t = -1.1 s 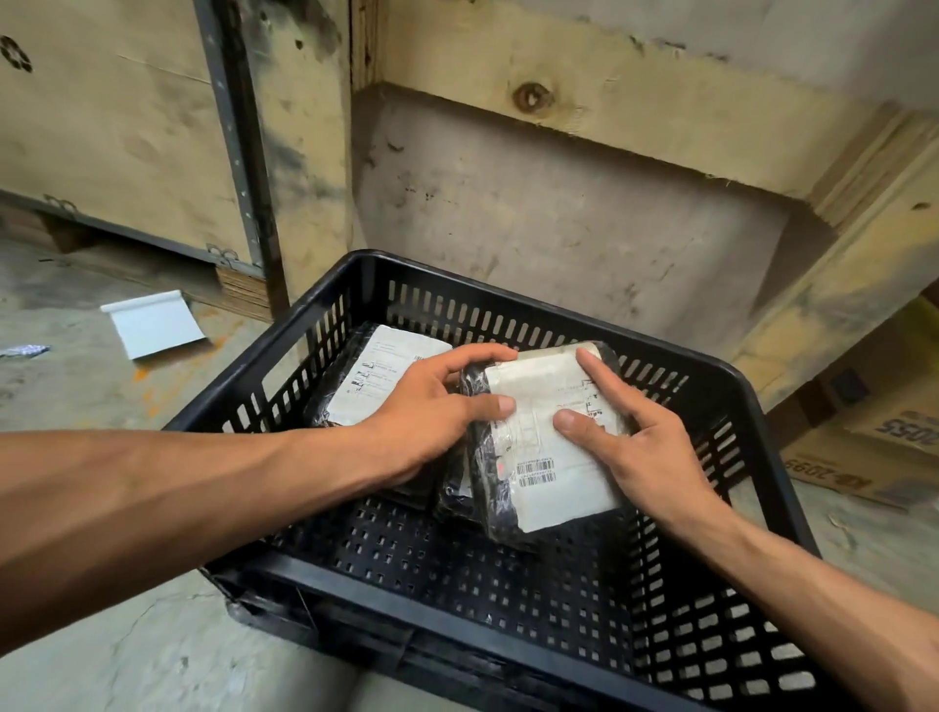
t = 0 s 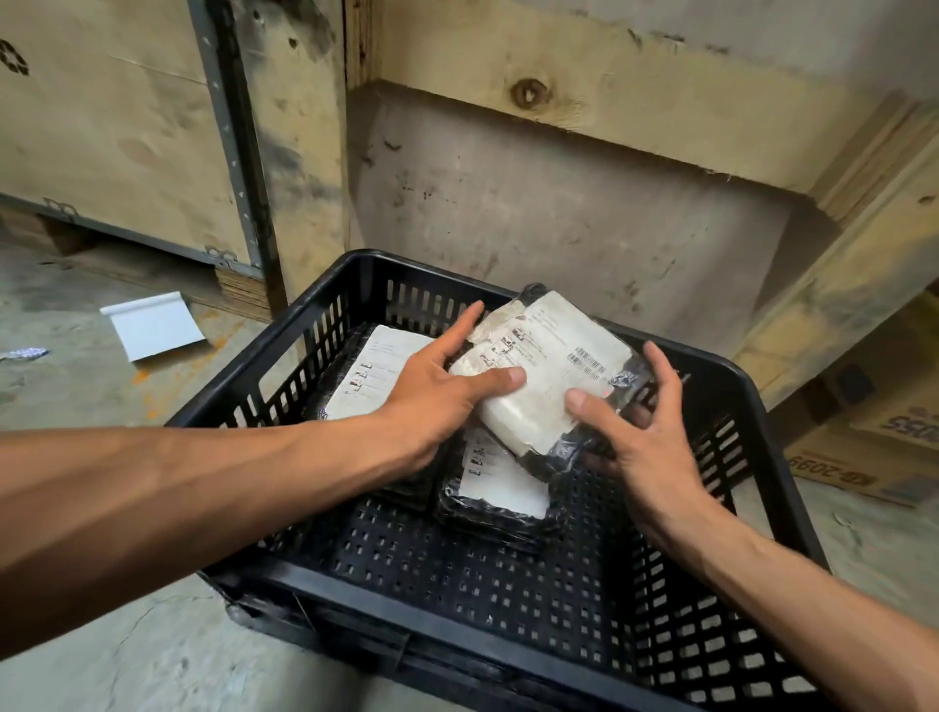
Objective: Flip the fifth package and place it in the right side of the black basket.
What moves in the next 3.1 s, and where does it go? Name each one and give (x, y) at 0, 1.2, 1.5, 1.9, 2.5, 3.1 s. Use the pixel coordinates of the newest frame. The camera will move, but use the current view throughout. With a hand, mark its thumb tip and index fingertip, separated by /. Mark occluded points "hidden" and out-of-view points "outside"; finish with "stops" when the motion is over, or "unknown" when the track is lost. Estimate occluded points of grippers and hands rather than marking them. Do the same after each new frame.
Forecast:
black wrapped package with white label: (546, 379) (535, 422) (520, 431) (517, 437) (509, 427) (509, 427)
left hand: (527, 391)/(492, 311) (539, 428)/(499, 356) (528, 452)/(488, 373) (519, 466)/(471, 431) (463, 476)/(473, 380) (464, 472)/(469, 383)
right hand: (564, 403)/(633, 335) (544, 454)/(602, 378) (535, 452)/(585, 386) (526, 458)/(553, 405) (492, 489)/(529, 396) (486, 496)/(535, 392)

